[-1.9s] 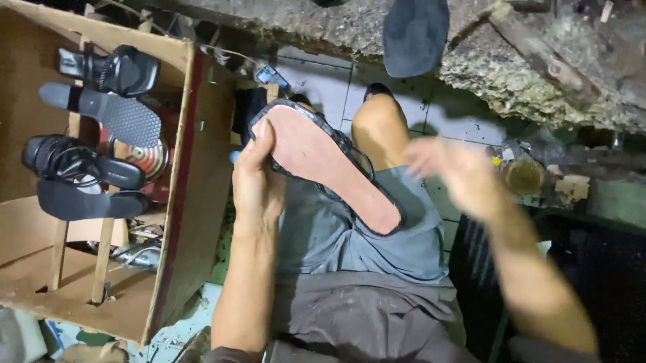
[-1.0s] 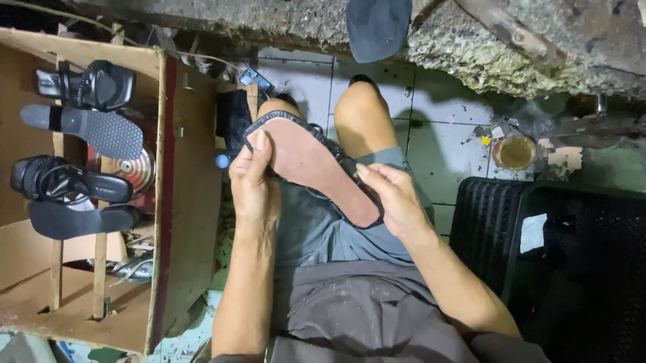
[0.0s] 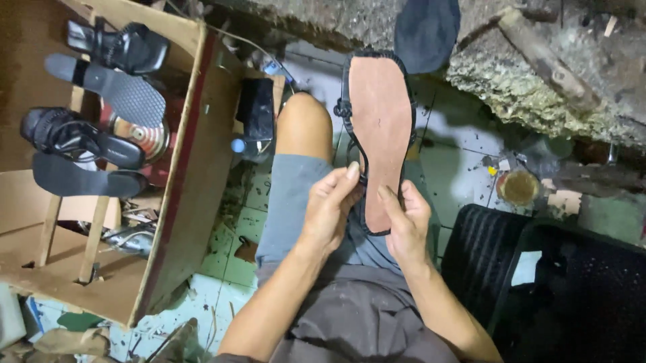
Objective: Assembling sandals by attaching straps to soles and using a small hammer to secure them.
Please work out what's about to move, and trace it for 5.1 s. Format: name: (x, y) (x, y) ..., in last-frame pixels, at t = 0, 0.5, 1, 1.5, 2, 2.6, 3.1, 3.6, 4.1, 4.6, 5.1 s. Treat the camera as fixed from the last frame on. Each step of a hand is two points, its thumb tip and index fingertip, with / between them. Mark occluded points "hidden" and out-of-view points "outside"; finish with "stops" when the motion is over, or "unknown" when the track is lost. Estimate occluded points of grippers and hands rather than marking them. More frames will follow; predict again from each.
black strappy sandal upper with pink underside: (381, 139) (378, 146) (368, 185) (349, 193) (254, 209) (242, 207) (349, 202) (340, 195) (326, 209) (329, 210) (325, 219)
black heeled outsole: (426, 30) (426, 30) (426, 30) (426, 30) (430, 20) (380, 189) (421, 193) (378, 225) (370, 225) (368, 233) (360, 227)
left hand: (356, 169)/(362, 171) (359, 174)/(370, 177) (341, 184)/(331, 149) (325, 171)/(321, 180) (203, 186)/(209, 192) (200, 212)/(189, 199) (317, 172)/(315, 150) (359, 210)/(348, 154) (354, 200)/(352, 163) (347, 208)/(348, 176) (328, 199)/(339, 177)
right hand: (379, 184)/(385, 188) (379, 190)/(386, 202) (394, 208)/(383, 213) (417, 82)/(429, 68) outside (393, 229)/(382, 210) (423, 190)/(430, 175) (393, 229)/(384, 225) (388, 230)/(376, 223) (386, 237)/(377, 230) (376, 230)/(397, 251)

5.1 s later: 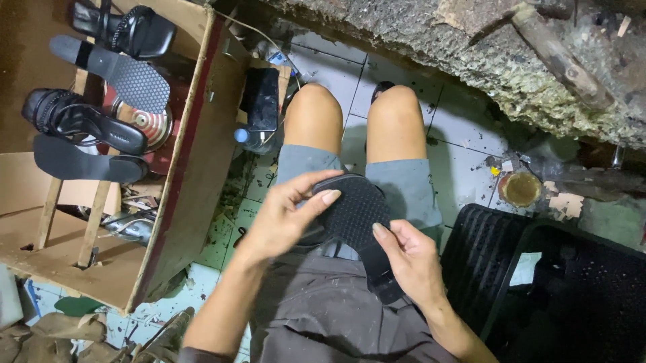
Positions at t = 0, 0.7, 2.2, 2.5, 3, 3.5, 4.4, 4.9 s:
black strappy sandal upper with pink underside: (328, 217) (348, 198) (342, 191) (331, 196) (331, 197) (294, 204) (340, 168) (340, 160)
black heeled outsole: (363, 227) (354, 215) (355, 216) (341, 222) (339, 222) (302, 219) (332, 182) (332, 174)
left hand: (332, 197)/(343, 176) (337, 193)/(329, 189) (323, 202)/(335, 169) (308, 191)/(339, 188) (306, 191)/(335, 191) (317, 231)/(304, 179) (300, 199)/(294, 155) (327, 192)/(335, 160)
right hand: (378, 230)/(399, 252) (374, 248)/(379, 244) (329, 222)/(370, 183) (317, 228)/(355, 196) (317, 225)/(350, 196) (290, 225)/(307, 193) (337, 189)/(349, 171) (333, 173)/(345, 166)

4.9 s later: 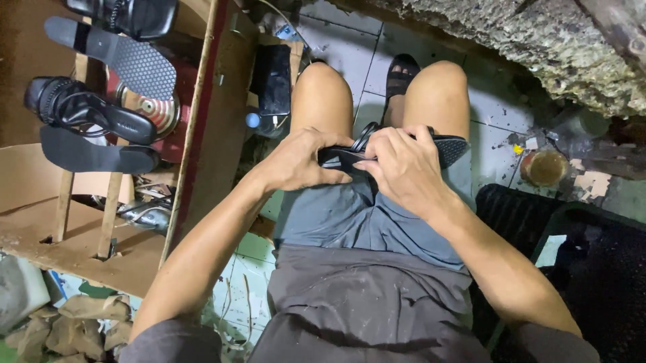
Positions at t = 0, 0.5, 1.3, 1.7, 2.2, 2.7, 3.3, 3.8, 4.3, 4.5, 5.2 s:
black strappy sandal upper with pink underside: (365, 147) (367, 151) (375, 163) (371, 163) (370, 161) (364, 166) (356, 163) (358, 166) (368, 160) (368, 161) (372, 165)
black heeled outsole: (358, 163) (360, 169) (364, 179) (361, 179) (358, 178) (355, 179) (347, 176) (347, 181) (364, 174) (363, 176) (370, 184)
left hand: (352, 182)/(360, 147) (351, 182)/(359, 151) (346, 181)/(361, 168) (347, 182)/(359, 172) (346, 182)/(360, 172) (329, 214)/(323, 157) (326, 198)/(322, 162) (338, 192)/(344, 164) (355, 185)/(357, 162) (358, 187)/(357, 166) (360, 188)/(358, 172)
right hand: (358, 162)/(371, 154) (359, 159)/(370, 154) (372, 177)/(374, 176) (371, 175)/(373, 181) (366, 177)/(371, 181) (356, 180)/(369, 171) (355, 180)/(367, 170) (355, 181)/(365, 169) (370, 176)/(376, 162) (373, 172)/(375, 168) (375, 187)/(384, 173)

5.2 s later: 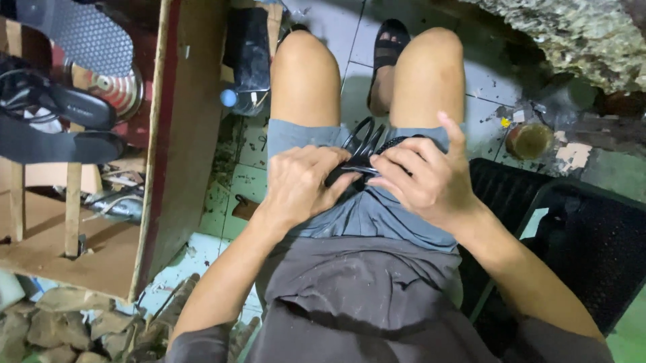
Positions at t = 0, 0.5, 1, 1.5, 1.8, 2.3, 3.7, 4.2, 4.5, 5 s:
black strappy sandal upper with pink underside: (363, 151) (362, 152) (369, 153) (371, 156) (369, 160) (367, 156) (385, 148) (394, 150) stops
black heeled outsole: (361, 172) (362, 172) (369, 170) (370, 173) (367, 175) (356, 173) (395, 162) (404, 167) (409, 165) (404, 168)
left hand: (351, 176)/(348, 158) (354, 175)/(349, 161) (351, 176)/(347, 157) (351, 176)/(348, 158) (350, 182)/(352, 161) (344, 177)/(351, 164) (396, 165)/(396, 158) (403, 172)/(400, 166) (408, 168)/(404, 163) (401, 171)/(403, 163)
right hand: (368, 176)/(377, 160) (366, 173)/(375, 162) (380, 179)/(387, 160) (378, 177)/(385, 164) (371, 182)/(382, 170) (355, 170)/(365, 175) (410, 169)/(410, 151) (425, 176)/(418, 154) (437, 166)/(423, 156) (418, 173)/(421, 161)

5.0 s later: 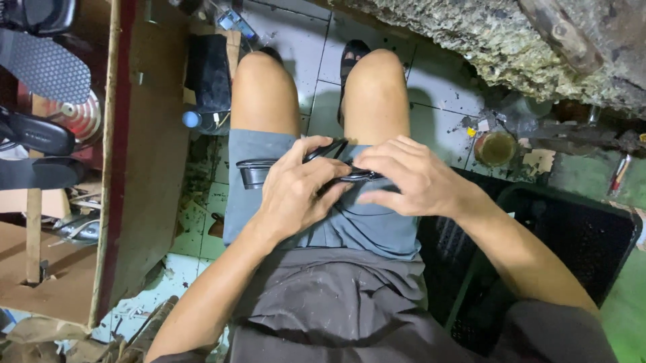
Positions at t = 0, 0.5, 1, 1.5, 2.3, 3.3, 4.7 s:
black strappy sandal upper with pink underside: (338, 161) (352, 159) (361, 161) (358, 174) (350, 177) (391, 189) (282, 204)
black heeled outsole: (345, 177) (357, 172) (361, 173) (356, 189) (353, 200) (391, 213) (277, 229)
left hand: (344, 180)/(345, 173) (363, 178)/(365, 165) (364, 176)/(366, 161) (369, 195)/(368, 177) (364, 207)/(376, 178) (393, 209)/(390, 195) (277, 216)/(261, 198)
right hand: (358, 182)/(360, 170) (366, 180)/(379, 160) (379, 172)/(382, 160) (388, 187)/(380, 182) (376, 206)/(374, 194) (395, 225)/(403, 216) (254, 251)/(269, 227)

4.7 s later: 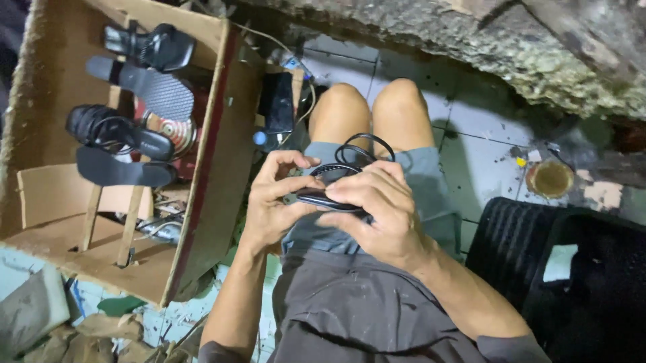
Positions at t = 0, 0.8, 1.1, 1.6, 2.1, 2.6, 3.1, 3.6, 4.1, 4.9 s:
black strappy sandal upper with pink underside: (338, 184) (309, 172) (315, 163) (322, 156) (335, 158) (343, 156) (345, 159) (373, 146) (379, 139) (380, 130)
black heeled outsole: (333, 204) (312, 185) (317, 175) (318, 168) (333, 170) (339, 169) (346, 173) (371, 161) (375, 149) (376, 137)
left hand: (331, 200)/(320, 184) (296, 187)/(278, 167) (303, 179)/(282, 162) (312, 175)/(291, 152) (326, 174)/(303, 150) (342, 179)/(327, 153) (351, 175)/(326, 158) (354, 157)/(358, 136) (372, 154)/(369, 134) (378, 142)/(373, 130)
right hand: (317, 212)/(330, 193) (296, 200)/(306, 167) (307, 182)/(319, 164) (320, 168)/(324, 161) (335, 173)/(343, 169) (334, 175)/(349, 167) (322, 170)/(337, 164) (373, 167)/(386, 134) (374, 150)/(388, 145) (381, 142)/(386, 133)

